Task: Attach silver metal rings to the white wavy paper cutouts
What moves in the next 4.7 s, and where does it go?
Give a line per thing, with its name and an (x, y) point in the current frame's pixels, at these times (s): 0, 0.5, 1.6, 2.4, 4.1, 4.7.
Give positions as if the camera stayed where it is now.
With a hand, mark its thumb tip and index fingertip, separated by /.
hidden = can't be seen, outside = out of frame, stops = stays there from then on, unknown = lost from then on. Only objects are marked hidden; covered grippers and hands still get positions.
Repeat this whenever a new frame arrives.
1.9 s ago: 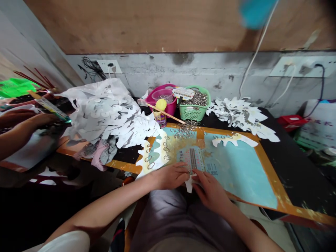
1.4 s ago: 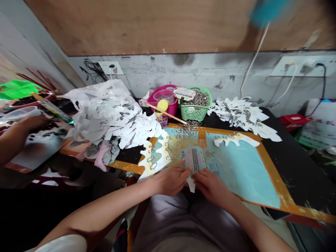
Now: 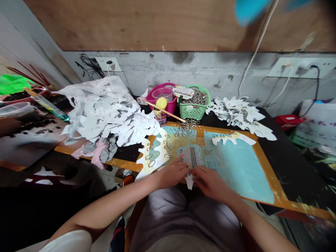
white wavy cutout with metal rings: (189, 180) (189, 179) (190, 182) (188, 179) (193, 186) (197, 190)
left hand: (187, 175)/(189, 175) (185, 175)/(190, 170) (184, 179)/(187, 179) (177, 183)/(183, 173) (184, 178)/(195, 185) (198, 186)/(197, 190)
right hand: (195, 179)/(192, 177) (195, 177)/(192, 178) (192, 183)/(193, 183) (192, 175)/(195, 176) (200, 187)/(196, 197) (198, 178)/(199, 189)

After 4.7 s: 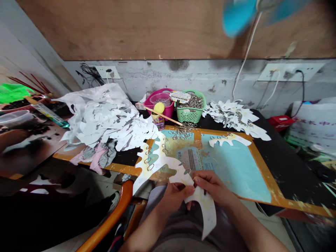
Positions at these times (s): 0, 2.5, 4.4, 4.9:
white wavy cutout with metal rings: (194, 190) (192, 180) (192, 177) (194, 182)
right hand: (195, 178)/(197, 190) (197, 175)/(197, 179) (197, 173)/(201, 180) (198, 176)/(201, 187)

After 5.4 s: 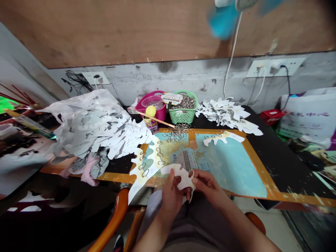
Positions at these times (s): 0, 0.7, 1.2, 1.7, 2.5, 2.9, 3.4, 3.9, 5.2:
white wavy cutout with metal rings: (184, 179) (190, 182) (190, 188) (196, 185) (188, 173) (188, 174) (190, 181) (188, 177) (187, 176)
left hand: (174, 171)/(186, 180) (184, 186)/(185, 183) (185, 179)/(185, 183) (168, 172)/(184, 171) (173, 165)/(179, 164) (192, 171)/(190, 172) (190, 176)/(187, 175) (177, 171)/(186, 172) (191, 177)/(182, 189)
right hand: (193, 179)/(193, 186) (195, 173)/(200, 186) (192, 185)/(193, 194) (195, 172)/(196, 185) (196, 172)/(198, 176) (194, 171)/(192, 165) (197, 180)/(194, 186) (194, 175)/(195, 182) (197, 178)/(191, 176)

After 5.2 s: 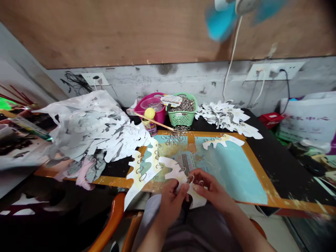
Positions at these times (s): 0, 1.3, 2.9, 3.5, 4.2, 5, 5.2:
white wavy cutout with metal rings: (223, 141) (222, 140) (212, 148) (190, 174) (197, 177) (206, 174) (206, 174)
right hand: (195, 184)/(190, 181) (212, 148)/(205, 142) (230, 154)/(226, 148) (197, 173)/(193, 169) (182, 169)/(179, 169) (186, 176)/(182, 177) (187, 179)/(185, 181)

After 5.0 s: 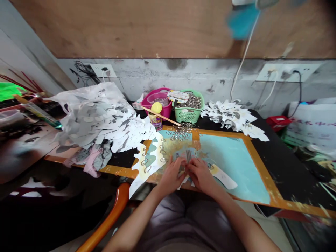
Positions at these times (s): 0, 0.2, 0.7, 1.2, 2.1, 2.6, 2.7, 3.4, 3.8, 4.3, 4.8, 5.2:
white wavy cutout with metal rings: (210, 170) (210, 170) (212, 169) (209, 169) (207, 170) (205, 176) (205, 177) (208, 172) stops
left hand: (185, 172)/(188, 162) (186, 174)/(189, 167) (184, 176)/(187, 178) (184, 176)/(187, 178) (186, 179)/(189, 177) (186, 180)/(189, 180) (186, 179)/(188, 180) (188, 181)/(190, 180) (183, 177)/(188, 173) (182, 182)/(183, 183) (182, 182)/(184, 180) (179, 192)/(185, 187)
right hand: (190, 171)/(186, 172) (191, 173)/(188, 175) (192, 174)/(185, 174) (195, 181)/(190, 183) (194, 182)/(190, 180) (188, 186)/(192, 180) (188, 186)/(192, 181) (201, 184)/(191, 176) (196, 185)/(188, 173) (196, 188)/(187, 182) (192, 185)/(183, 178) (195, 184)/(187, 177)

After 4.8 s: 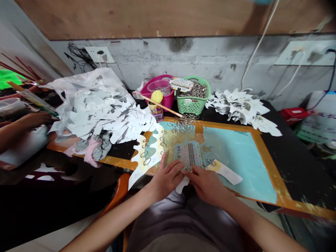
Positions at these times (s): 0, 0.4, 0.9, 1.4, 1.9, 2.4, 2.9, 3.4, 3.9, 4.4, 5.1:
white wavy cutout with metal rings: (211, 167) (210, 168) (209, 167) (208, 169) (212, 168) (199, 184) (200, 204) (208, 201) (208, 207) (208, 185) (196, 176)
left hand: (182, 176)/(185, 175) (178, 186)/(185, 181) (188, 179)/(185, 177) (184, 190)/(188, 180) (181, 191)/(188, 183) (190, 175)/(186, 172) (196, 200)/(189, 214) (209, 196)/(202, 207) (205, 206)/(204, 219) (197, 190)/(196, 178) (193, 170)/(189, 164)
right hand: (193, 181)/(183, 173) (196, 180)/(187, 171) (193, 178)/(192, 179) (195, 190)/(190, 185) (192, 176)/(192, 176) (195, 177)/(199, 179) (208, 203)/(213, 210) (211, 192)/(208, 200) (203, 191)/(206, 202) (212, 161)/(210, 174) (203, 168)/(205, 168)

